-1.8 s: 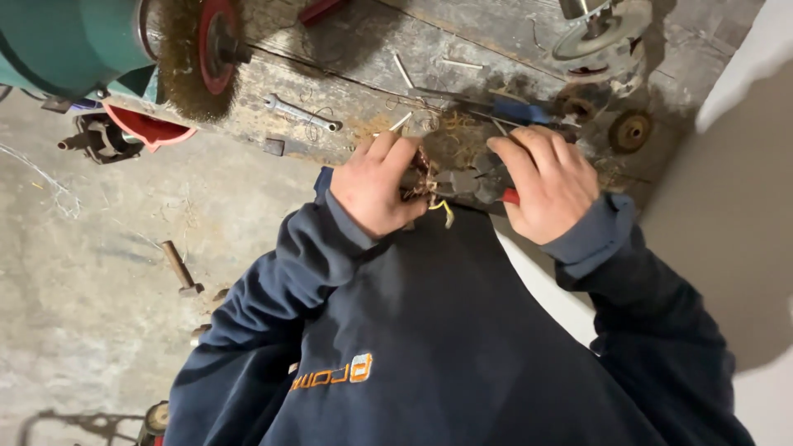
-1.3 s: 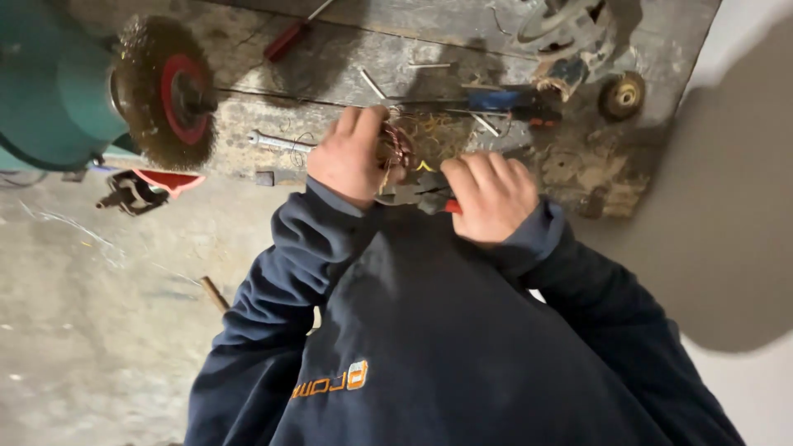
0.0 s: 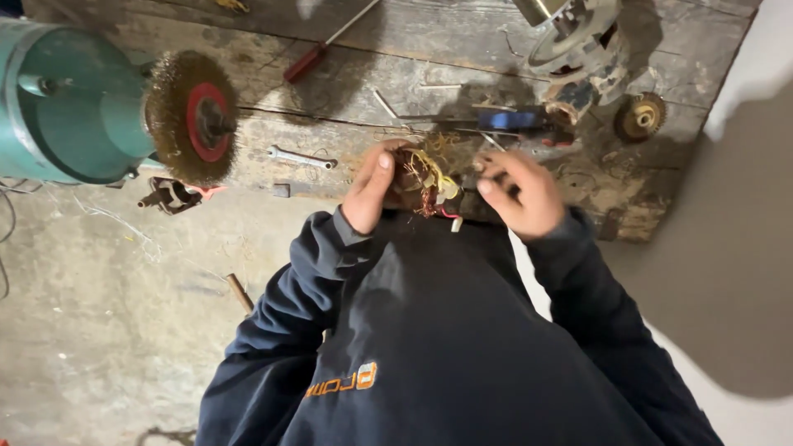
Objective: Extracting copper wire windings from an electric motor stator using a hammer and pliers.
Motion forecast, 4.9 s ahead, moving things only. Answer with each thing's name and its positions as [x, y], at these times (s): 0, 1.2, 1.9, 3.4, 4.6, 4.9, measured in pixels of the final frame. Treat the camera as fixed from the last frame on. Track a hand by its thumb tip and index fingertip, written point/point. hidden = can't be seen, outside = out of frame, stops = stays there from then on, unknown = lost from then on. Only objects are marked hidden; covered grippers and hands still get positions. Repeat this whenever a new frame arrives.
red and black handled pliers: [496, 188] [515, 189] hidden hidden hidden hidden
copper winding coil with yellow and red leads: [424, 177] [433, 193] [480, 180] stops
left hand: [385, 157]/[411, 147] [404, 188]/[417, 166] [285, 188]/[293, 174] [315, 161]/[302, 136] [364, 146]/[365, 138] [361, 150]/[370, 130]
right hand: [474, 189]/[479, 158] [456, 189]/[438, 201] [515, 177]/[498, 196] [504, 194]/[492, 180] [512, 198]/[493, 193] [502, 197]/[488, 195]

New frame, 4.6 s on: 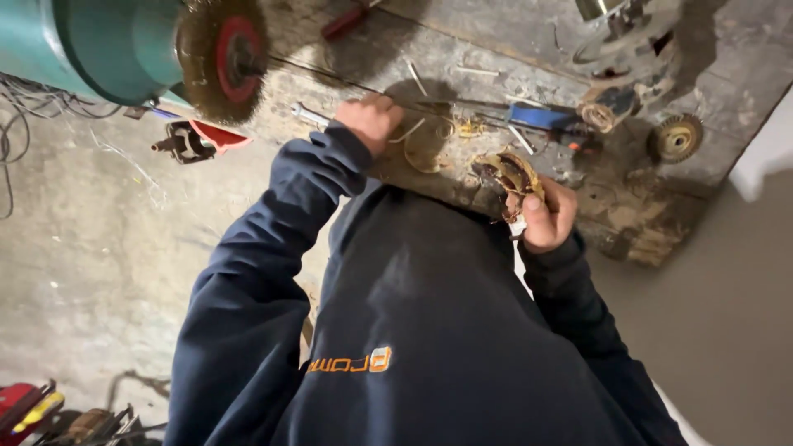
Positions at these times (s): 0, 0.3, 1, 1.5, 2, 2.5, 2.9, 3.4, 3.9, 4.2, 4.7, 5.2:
copper winding coil with yellow and red leads: [506, 181] [504, 180] [499, 184] [503, 179] [503, 179] [503, 179] [504, 177] [505, 181] [505, 180] [504, 178] [509, 175] [472, 161]
left hand: [389, 126]/[390, 118] [385, 128]/[398, 110] [392, 121]/[391, 109] [387, 93]/[388, 81] [373, 98]/[378, 78] [398, 126]/[399, 113] [390, 126]/[394, 115] [373, 97]/[369, 86] [373, 121]/[389, 107] [387, 120]/[395, 112] [357, 159]/[356, 144] [224, 205]/[226, 200]
right hand: [531, 199]/[511, 193] [520, 197]/[506, 195] [517, 199]/[504, 198] [522, 196]/[511, 197] [522, 196]/[513, 199] [523, 196]/[512, 198] [523, 195]/[511, 198] [524, 195]/[511, 195] [522, 197]/[511, 197] [524, 195]/[511, 198] [528, 191]/[514, 188] [489, 175]/[485, 173]

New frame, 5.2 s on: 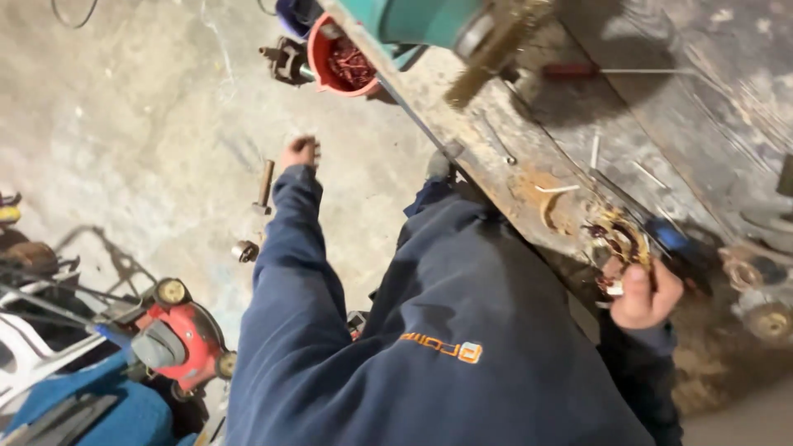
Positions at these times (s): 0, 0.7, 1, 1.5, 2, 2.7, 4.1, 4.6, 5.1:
copper winding coil with yellow and red leads: [618, 244] [636, 247] [638, 266] [632, 274] [634, 276] [615, 260] [668, 244] [678, 253] [665, 244]
curved yellowish insulation strip: hidden hidden hidden hidden hidden [589, 250] [610, 271] [596, 262] [584, 253]
left hand: [312, 138]/[315, 134] [237, 119]/[279, 72] [593, 248]/[621, 212] [607, 253]/[631, 228] [595, 270]/[631, 273] [577, 227]/[608, 229] [619, 266]/[611, 264] [597, 240]/[614, 230] [590, 278]/[589, 257]
right hand: [637, 266]/[617, 258] [655, 276]/[641, 257] [649, 308]/[628, 274] [636, 312]/[605, 269] [639, 306]/[599, 265] [600, 281]/[588, 275] [634, 251]/[623, 232] [650, 262]/[659, 242] [616, 259]/[631, 243]

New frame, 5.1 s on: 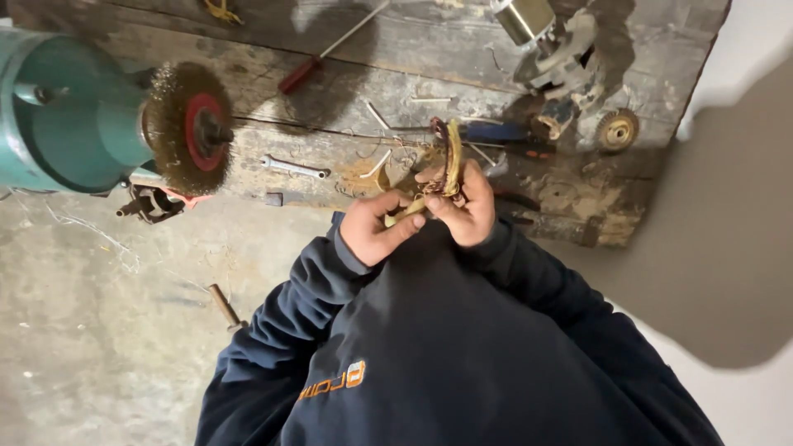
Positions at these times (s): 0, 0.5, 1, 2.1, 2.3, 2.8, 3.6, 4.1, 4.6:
copper winding coil with yellow and red leads: [446, 161] [455, 169] [425, 217] [537, 154] [484, 137] [446, 100] [455, 101] stops
small bundle of copper wire: hidden hidden hidden [278, 156] [306, 149] [312, 169] [353, 182] [400, 163] [441, 190]
curved yellowish insulation strip: [406, 211] [396, 214] [383, 247] [299, 176] [327, 178] [331, 188] [373, 177] [389, 207] [385, 197]
left hand: [421, 228]/[415, 209] [410, 209]/[404, 187] [403, 214]/[417, 181] [282, 156]/[258, 133] [303, 157]/[280, 124] [308, 178]/[291, 132] [348, 198]/[332, 139] [398, 221]/[401, 180] [395, 213]/[394, 179]
right hand: [432, 196]/[436, 173] [456, 206]/[460, 189] [435, 252]/[440, 237] [551, 160]/[555, 150] [506, 144]/[512, 134] [455, 156]/[464, 122] [387, 204]/[394, 191] [422, 178]/[416, 165] [428, 194]/[426, 182]

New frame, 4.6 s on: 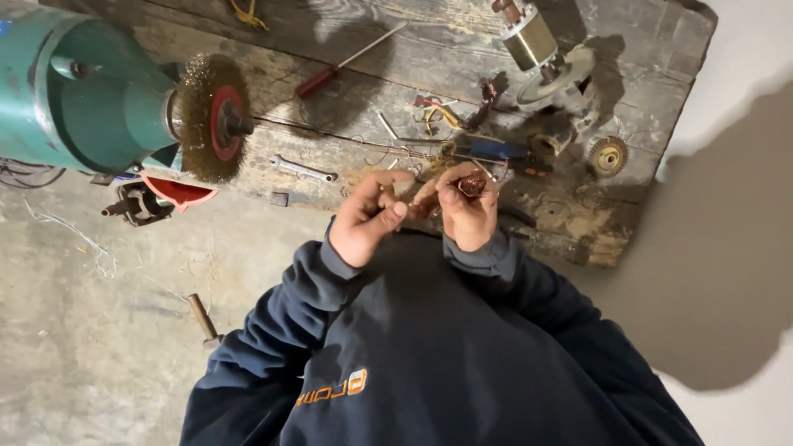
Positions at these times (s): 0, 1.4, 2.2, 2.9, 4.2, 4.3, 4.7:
red and black handled pliers: [513, 221] [513, 221] [513, 221] [513, 221] [469, 210] [463, 205] [458, 203]
small bundle of copper wire: [454, 192] [466, 215] [515, 207] [440, 225] [418, 214] [418, 216] [419, 222]
curved yellowish insulation strip: [406, 190] [412, 228] [283, 252] [359, 107] stops
left hand: [408, 211]/[409, 178] [416, 240]/[408, 212] [296, 256]/[302, 264] [439, 264]/[435, 171] [429, 252]/[424, 187] [427, 253]/[422, 188] [424, 251]/[428, 190]
right hand: [442, 195]/[439, 184] [421, 249]/[411, 217] [494, 227]/[481, 227] [442, 252]/[425, 248] [459, 220]/[466, 192] [455, 214]/[461, 182] [454, 213]/[460, 176]

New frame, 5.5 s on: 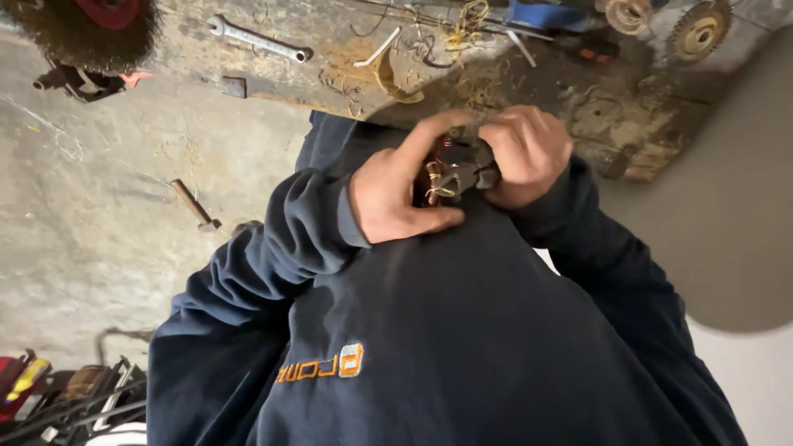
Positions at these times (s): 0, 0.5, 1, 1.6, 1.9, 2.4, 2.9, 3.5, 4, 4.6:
red and black handled pliers: [471, 166] [492, 193] [485, 152] [477, 143] [470, 119] [461, 112] [476, 150] [514, 135] [485, 140] [482, 151]
small bundle of copper wire: [435, 173] [452, 189] [443, 162] [441, 160] [447, 127] [429, 105] [442, 135] [412, 125] [421, 136] [428, 145]
left hand: [456, 219]/[464, 118] [447, 206]/[490, 156] [451, 181]/[471, 113] [457, 173]/[465, 108] [462, 148]/[458, 79] [450, 120]/[433, 66] [449, 147]/[456, 86] [420, 160]/[419, 74] [434, 155]/[432, 74] [439, 161]/[451, 96]
right hand: [477, 154]/[486, 135] [491, 208]/[456, 175] [468, 151]/[472, 108] [475, 118]/[497, 96] [445, 125]/[463, 92] [445, 119]/[450, 90] [446, 168]/[451, 142] [488, 143]/[508, 117] [503, 141]/[496, 88] [474, 151]/[475, 129]

